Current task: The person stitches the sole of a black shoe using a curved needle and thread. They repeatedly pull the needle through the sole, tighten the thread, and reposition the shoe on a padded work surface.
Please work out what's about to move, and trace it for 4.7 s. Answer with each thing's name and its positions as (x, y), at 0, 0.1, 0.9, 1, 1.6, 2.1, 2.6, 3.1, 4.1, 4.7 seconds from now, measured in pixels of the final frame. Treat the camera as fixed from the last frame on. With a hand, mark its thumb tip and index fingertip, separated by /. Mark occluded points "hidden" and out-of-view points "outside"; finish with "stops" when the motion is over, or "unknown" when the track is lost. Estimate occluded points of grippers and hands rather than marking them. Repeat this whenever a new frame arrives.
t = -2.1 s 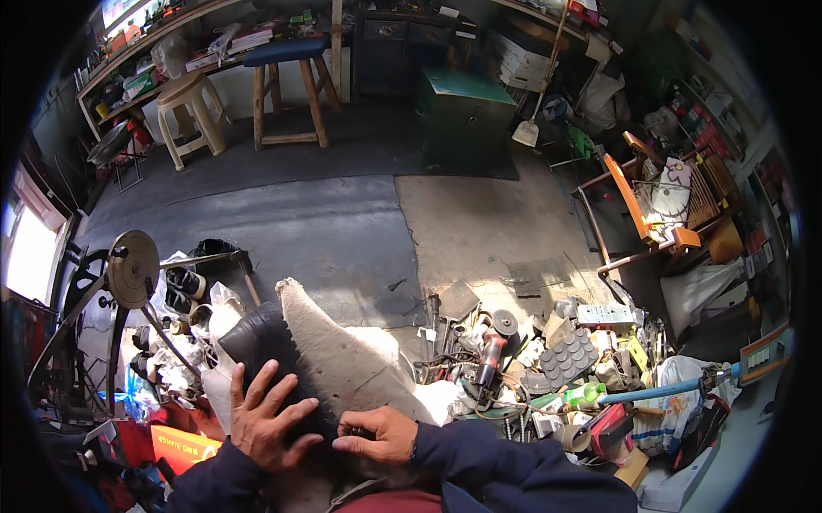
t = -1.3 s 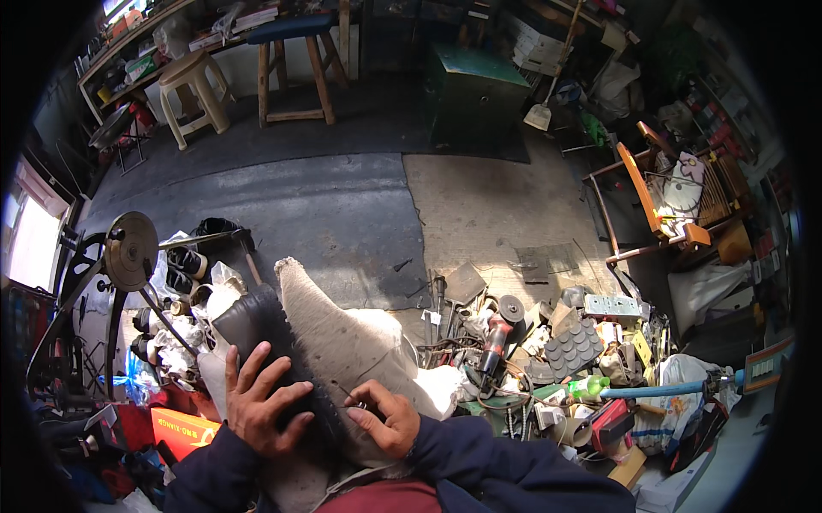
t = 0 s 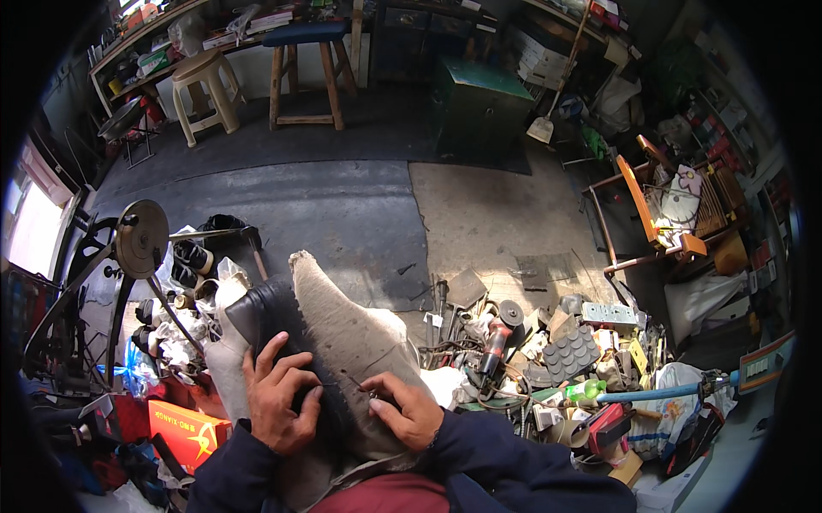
stitching awl with curved needle: (370, 394) (373, 400) (347, 402) (346, 401) (344, 398) (360, 403) (359, 401) (428, 357) (359, 362) (336, 385)
left hand: (314, 393)/(313, 387) (312, 392)/(312, 385) (309, 390)/(307, 385) (309, 390)/(307, 384) (306, 391)/(304, 386) (310, 389)/(310, 382) (310, 388)/(310, 381) (309, 387)/(307, 381) (293, 383)/(294, 376) (230, 359)/(236, 346)
right hand: (372, 404)/(361, 386) (376, 410)/(366, 392) (357, 410)/(350, 397) (356, 409)/(350, 397) (353, 405)/(347, 395) (369, 407)/(362, 400) (367, 406)/(362, 401) (444, 339)/(421, 357) (342, 373)/(327, 378) (320, 411)/(344, 378)

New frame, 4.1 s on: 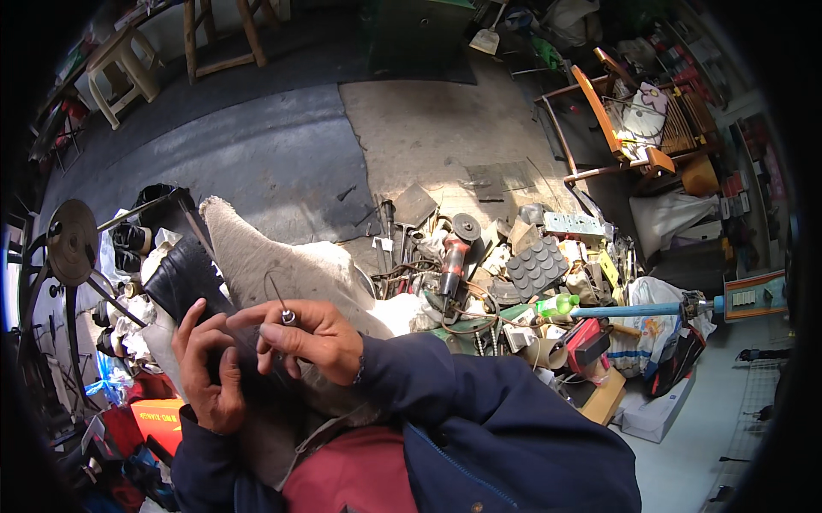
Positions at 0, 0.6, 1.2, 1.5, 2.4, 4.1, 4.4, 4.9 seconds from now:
black leather shoe: (216, 321) (217, 326) (219, 327) (214, 328) (221, 329) (216, 325) (229, 333) (238, 345)
stitching awl with curved needle: (286, 313) (276, 341) (286, 342) (282, 345) (299, 348) (300, 356) (303, 349) (304, 337)
dark stitching thread: hidden (285, 293) (288, 294) (284, 295) (302, 294) (292, 301) stops
left hand: (226, 351)/(226, 344) (168, 341)/(172, 324) (181, 350)/(173, 350) (143, 336)/(146, 349) (87, 284)/(97, 299) (191, 356)/(196, 338) (224, 365)/(212, 353) (220, 356)/(224, 336)
right hand: (269, 331)/(257, 339) (266, 375)/(283, 331) (271, 375)/(292, 337) (270, 380)/(289, 339) (278, 381)/(307, 347) (284, 380)/(307, 353) (282, 364)/(304, 349) (286, 349)/(306, 343)

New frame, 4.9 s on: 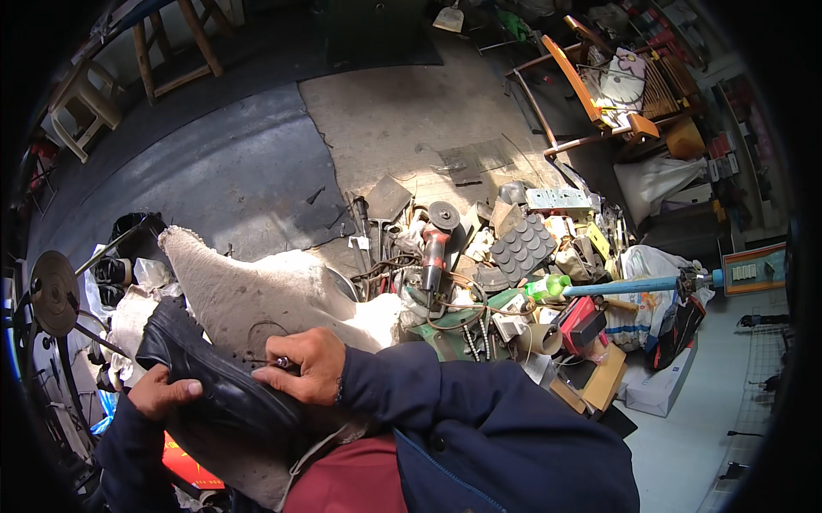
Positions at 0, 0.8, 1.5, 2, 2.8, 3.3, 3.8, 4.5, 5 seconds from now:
black leather shoe: (216, 378) (200, 358) (196, 364) (195, 364) (195, 362) (196, 360) (193, 363) (191, 358) (204, 358)
stitching awl with curved needle: (277, 363) (346, 271) (286, 377) (277, 378) (278, 385) (275, 371) (258, 380) (252, 379) (275, 377)
left hand: (200, 392)/(205, 368) (205, 394)/(216, 381) (216, 397)/(227, 375) (215, 394)/(225, 373) (214, 393)/(225, 377) (218, 386)/(229, 376) (211, 384)/(221, 384) (211, 385)/(221, 382) (216, 380)/(230, 382)
right hand: (261, 378)/(281, 367) (328, 259)/(324, 267) (315, 387)/(272, 371) (318, 383)/(271, 375) (307, 390)/(267, 378) (292, 371)/(269, 370) (275, 379)/(261, 376) (267, 387)/(261, 380) (282, 379)/(278, 375)

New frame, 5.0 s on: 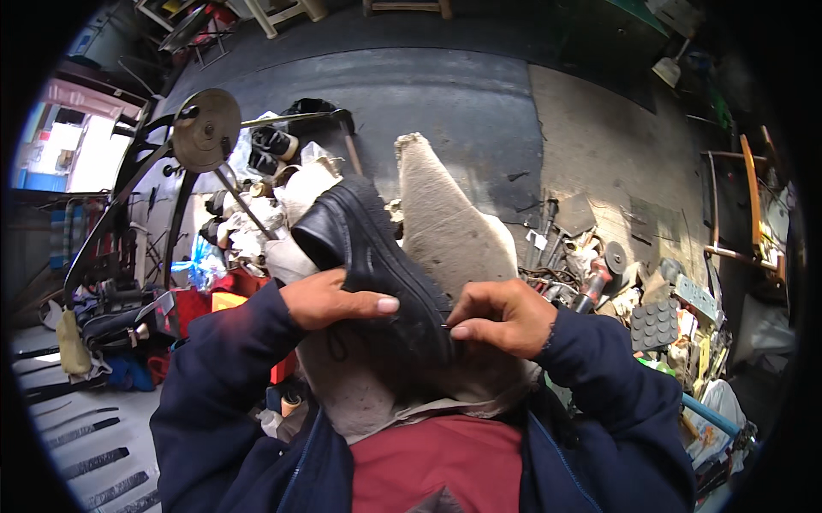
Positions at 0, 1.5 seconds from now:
left hand: (386, 300)/(386, 306) (425, 317)/(399, 301)
right hand: (456, 333)/(452, 326) (469, 323)/(468, 315)

